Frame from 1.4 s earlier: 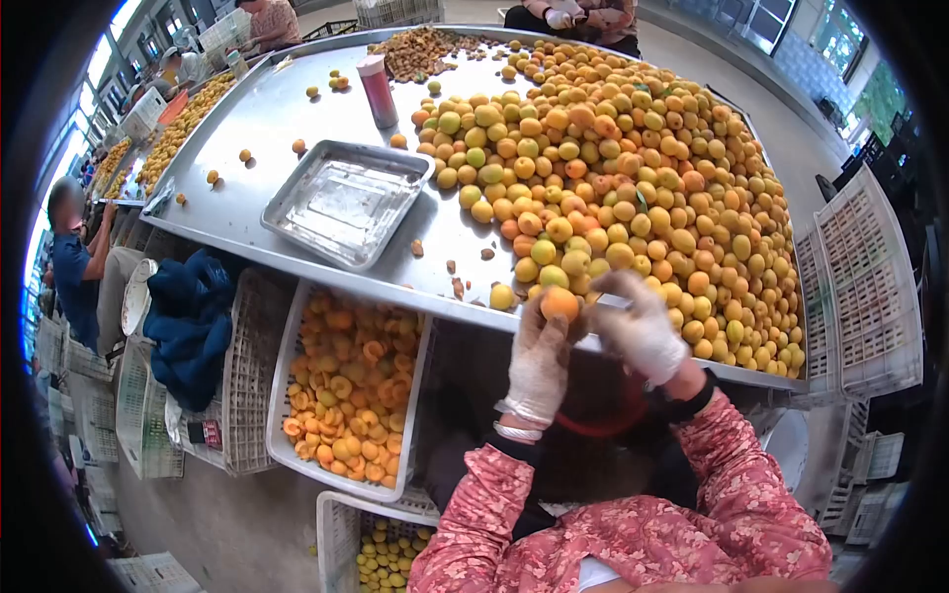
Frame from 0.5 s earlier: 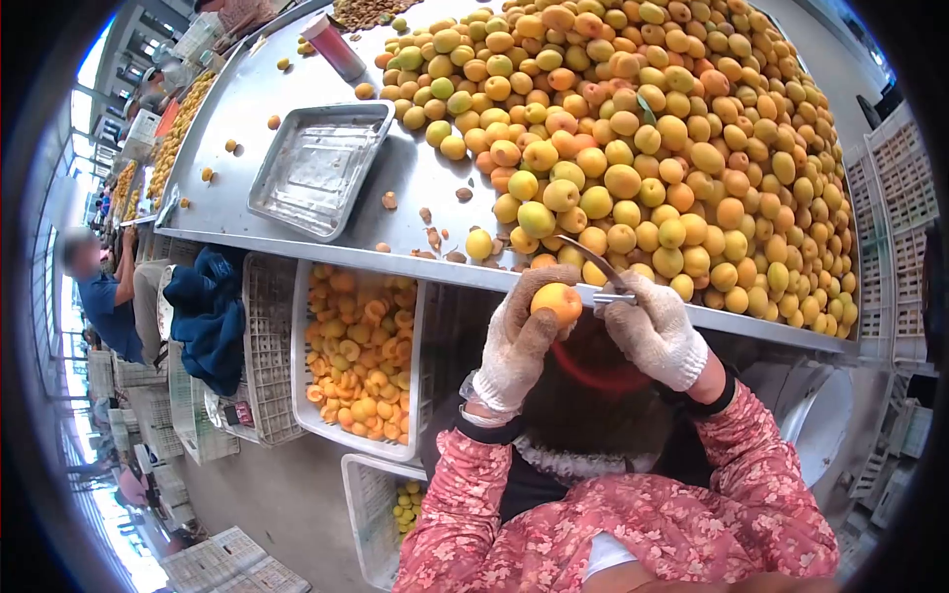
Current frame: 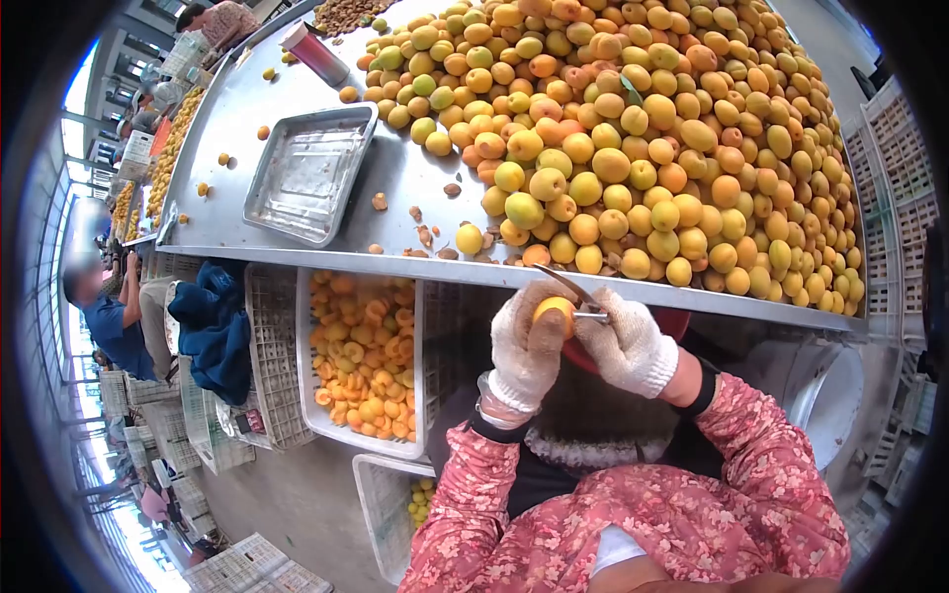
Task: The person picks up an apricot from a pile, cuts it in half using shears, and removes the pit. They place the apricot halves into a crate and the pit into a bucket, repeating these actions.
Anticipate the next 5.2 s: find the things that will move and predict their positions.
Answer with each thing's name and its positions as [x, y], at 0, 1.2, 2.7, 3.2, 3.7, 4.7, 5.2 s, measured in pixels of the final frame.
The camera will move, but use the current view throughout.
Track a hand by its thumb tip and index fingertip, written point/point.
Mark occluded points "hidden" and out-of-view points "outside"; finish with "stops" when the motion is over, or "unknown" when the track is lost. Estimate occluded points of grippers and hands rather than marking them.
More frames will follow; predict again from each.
red-handled curved pitting knife: [584, 302] [554, 351] [545, 316] [557, 317] [551, 315] [589, 319] [598, 304]
orange apricot: [555, 316] [516, 335] [511, 294] [524, 293] [520, 294] [557, 306] [575, 296]
left hand: [558, 310]/[567, 299] [455, 327]/[530, 301] [462, 296]/[525, 263] [485, 292]/[541, 266] [485, 290]/[531, 270] [563, 310]/[561, 268] [580, 313]/[579, 269]
right hand: [576, 332]/[583, 322] [546, 367]/[534, 345] [533, 339]/[542, 312] [540, 336]/[548, 307] [542, 335]/[540, 293] [572, 339]/[583, 311] [584, 326]/[582, 270]

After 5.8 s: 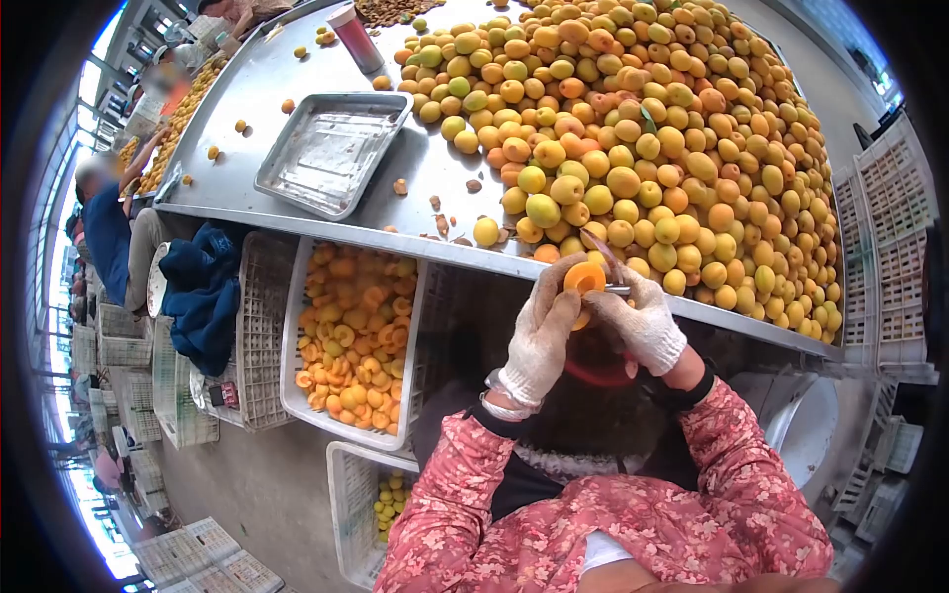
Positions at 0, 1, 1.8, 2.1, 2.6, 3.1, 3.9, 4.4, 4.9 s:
red-handled curved pitting knife: [618, 289] [580, 287] [674, 244] [671, 252] [660, 243] [636, 275] [721, 251] [758, 236] [666, 242]
orange apricot: [583, 285] [539, 299] [557, 300] [575, 308] [587, 314] [617, 340] [556, 335] hidden hidden
yellow-green apricot: [543, 211] [543, 211] [543, 211] [543, 211] [543, 211] [543, 211] [543, 211] [543, 211] [559, 228]
left hand: [570, 287]/[583, 263] [356, 302]/[389, 273] [547, 295]/[561, 279] [568, 303]/[577, 290] [589, 330]/[586, 288] [619, 356]/[621, 321] [560, 310]/[563, 311] [544, 234]/[529, 183] [565, 235]/[551, 209]
right hand: [592, 297]/[585, 280] [546, 303]/[547, 278] [653, 225]/[647, 192] [647, 233]/[654, 197] [649, 212]/[645, 193] [641, 221]/[641, 239] [736, 198]/[729, 209] [780, 196]/[759, 186] [659, 246]/[640, 252]

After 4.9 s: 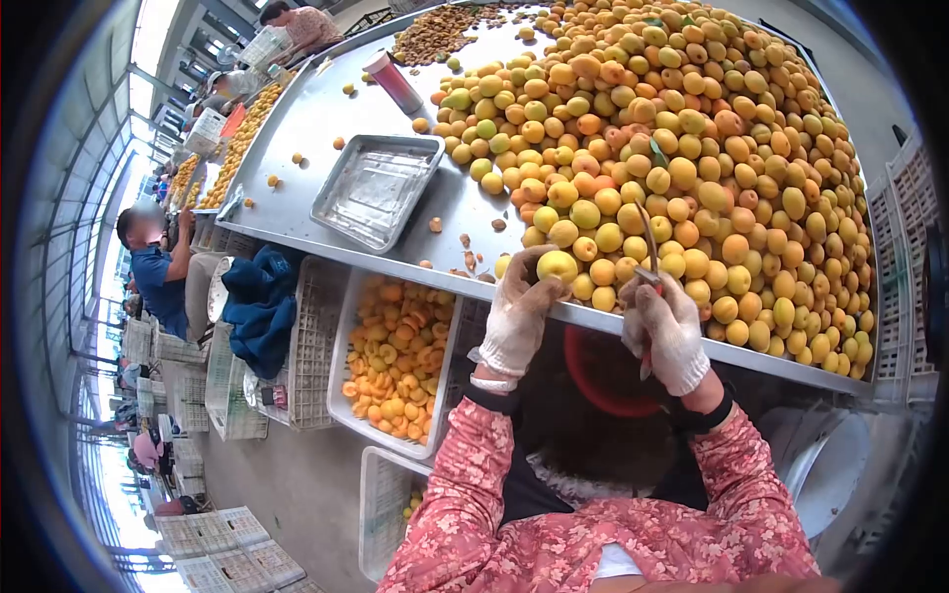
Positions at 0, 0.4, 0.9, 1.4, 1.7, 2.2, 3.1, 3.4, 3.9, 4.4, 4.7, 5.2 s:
red-handled curved pitting knife: [652, 282] [603, 311] [592, 332] [568, 356] [562, 368] [571, 400] [571, 393] [572, 397] [568, 397] [580, 392] [585, 392] [587, 385]
yellow-green apricot: [558, 268] [569, 300] [563, 325] [543, 351] [544, 360] [531, 354] [543, 358] [547, 364] [552, 367] [558, 360] stops
left hand: [556, 277]/[551, 251] [563, 313]/[568, 276] [556, 333]/[563, 305] [540, 362]/[539, 330] [533, 365]/[547, 342] [494, 359]/[543, 334] [508, 357]/[563, 347] [504, 352]/[566, 351] [507, 356]/[573, 360] [511, 343]/[573, 355] [529, 354]/[580, 365] [560, 375]/[566, 343]
right hand: [643, 287]/[628, 292] [597, 331]/[595, 325] [580, 353]/[590, 348] [554, 371]/[566, 369] [559, 365]/[552, 399] [555, 420]/[566, 418] [551, 404]/[566, 397] [552, 401]/[567, 398] [549, 402]/[565, 398] [560, 398]/[575, 389] [566, 400]/[577, 398] [577, 398]/[584, 365]

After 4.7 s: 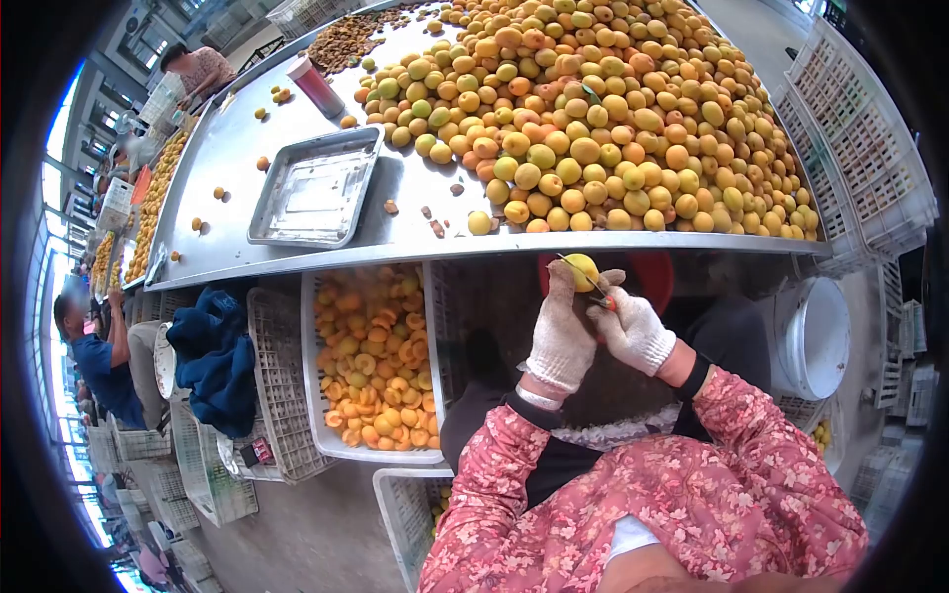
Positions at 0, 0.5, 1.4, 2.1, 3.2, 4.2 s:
red-handled curved pitting knife: [605, 299] [605, 291] [607, 305] [605, 247] [626, 227] [612, 266]
yellow-green apricot: [580, 273] [573, 270] [581, 275] hidden [581, 281] [566, 289]
left hand: [552, 266]/[598, 267] [586, 278]/[578, 251] [589, 281]/[580, 251] [596, 284]/[599, 256] [569, 272]/[578, 265] [562, 279]/[570, 273]
right hand: [591, 311]/[599, 310] [601, 305]/[595, 274] [592, 323]/[594, 309] [577, 255]/[600, 262] [592, 220]/[596, 223] [581, 308]/[576, 272]

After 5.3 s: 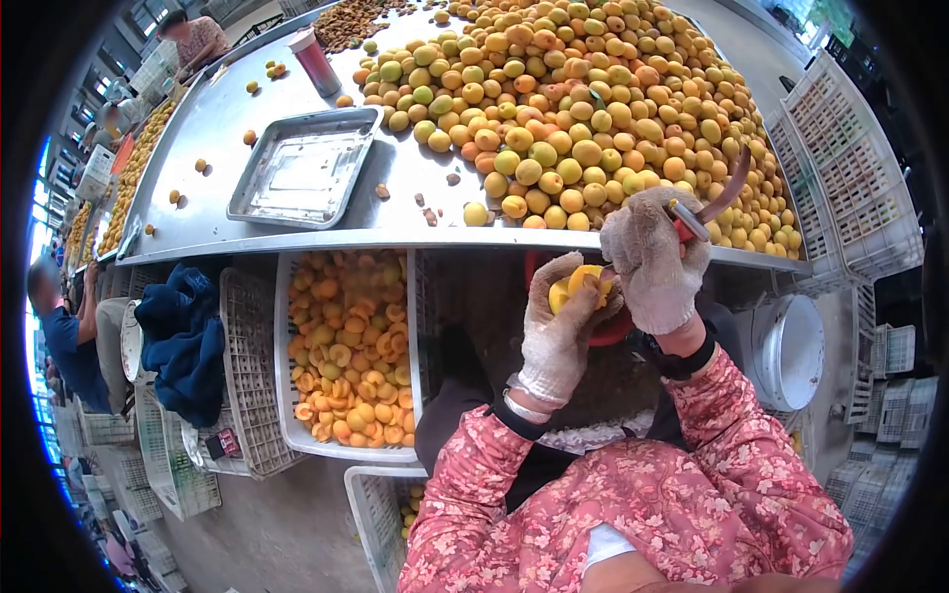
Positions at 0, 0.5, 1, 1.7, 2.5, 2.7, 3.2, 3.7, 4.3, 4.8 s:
red-handled curved pitting knife: [685, 222] [680, 222] [658, 226] [665, 210] [705, 225] [689, 224] [670, 212] [672, 212] [704, 203] [665, 218]
yellow-green apricot: [578, 289] [568, 293] [561, 295] [569, 298] [565, 295] [569, 297] [574, 308] [560, 292] [572, 303] [580, 310]
left hand: [587, 286]/[577, 261] [584, 292]/[558, 268] [578, 297]/[553, 272] [568, 284]/[575, 271] [579, 292]/[570, 263] [587, 294]/[579, 266] [585, 305]/[584, 281] [584, 298]/[560, 268] [590, 309]/[583, 278] [598, 320]/[590, 289]
right hand: [643, 213]/[641, 202] [648, 211]/[627, 200] [608, 211]/[612, 198] [627, 204]/[614, 207] [657, 206]/[653, 220] [649, 206]/[647, 225] [632, 207]/[624, 236] [636, 197]/[627, 211] [669, 198]/[659, 230] [620, 231]/[618, 238]

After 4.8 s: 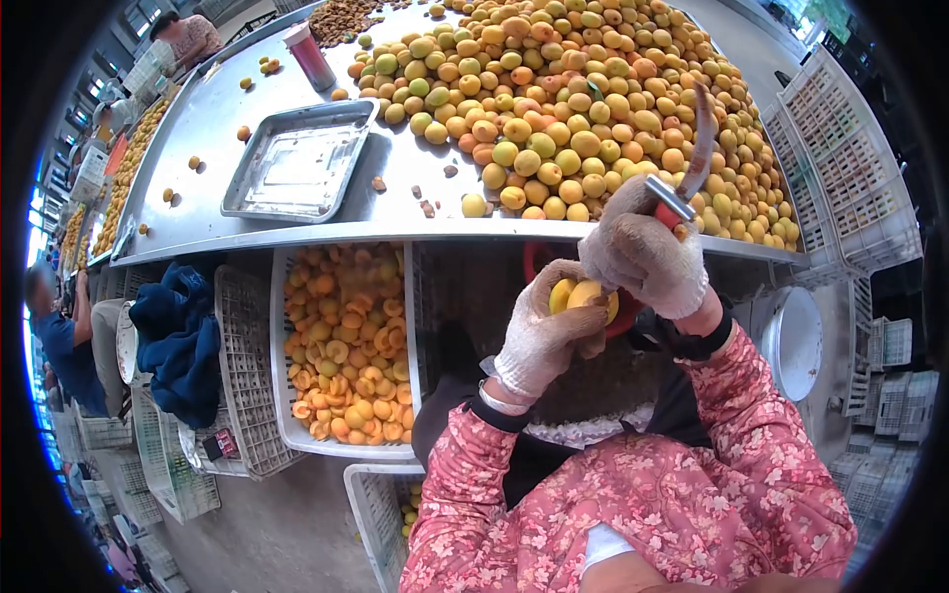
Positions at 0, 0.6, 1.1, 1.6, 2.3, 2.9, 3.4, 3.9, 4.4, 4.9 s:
red-handled curved pitting knife: [672, 205] [655, 215] [673, 194] [670, 200] [652, 221] [648, 187] [632, 226] [617, 256] [646, 236] [608, 311]
yellow-green apricot: [584, 299] [592, 308] [583, 285] [578, 300] [584, 303] [571, 276] [573, 270] [580, 273] [556, 288] [577, 335]
left hand: [603, 309]/[594, 278] [604, 314]/[606, 286] [602, 289]/[587, 263] [610, 308]/[592, 279] [612, 314]/[608, 293] [582, 303]/[567, 245] [587, 278]/[582, 253] [590, 282]/[592, 259] [550, 275]/[548, 267] [339, 301]/[355, 279]
right hand: [627, 217]/[625, 224] [608, 237]/[587, 253] [635, 190]/[630, 201] [653, 187]/[639, 215] [649, 194]/[643, 224] [636, 170]/[610, 182] [652, 162]/[637, 191] [591, 279]/[579, 257] [618, 236]/[609, 244] [585, 327]/[583, 328]

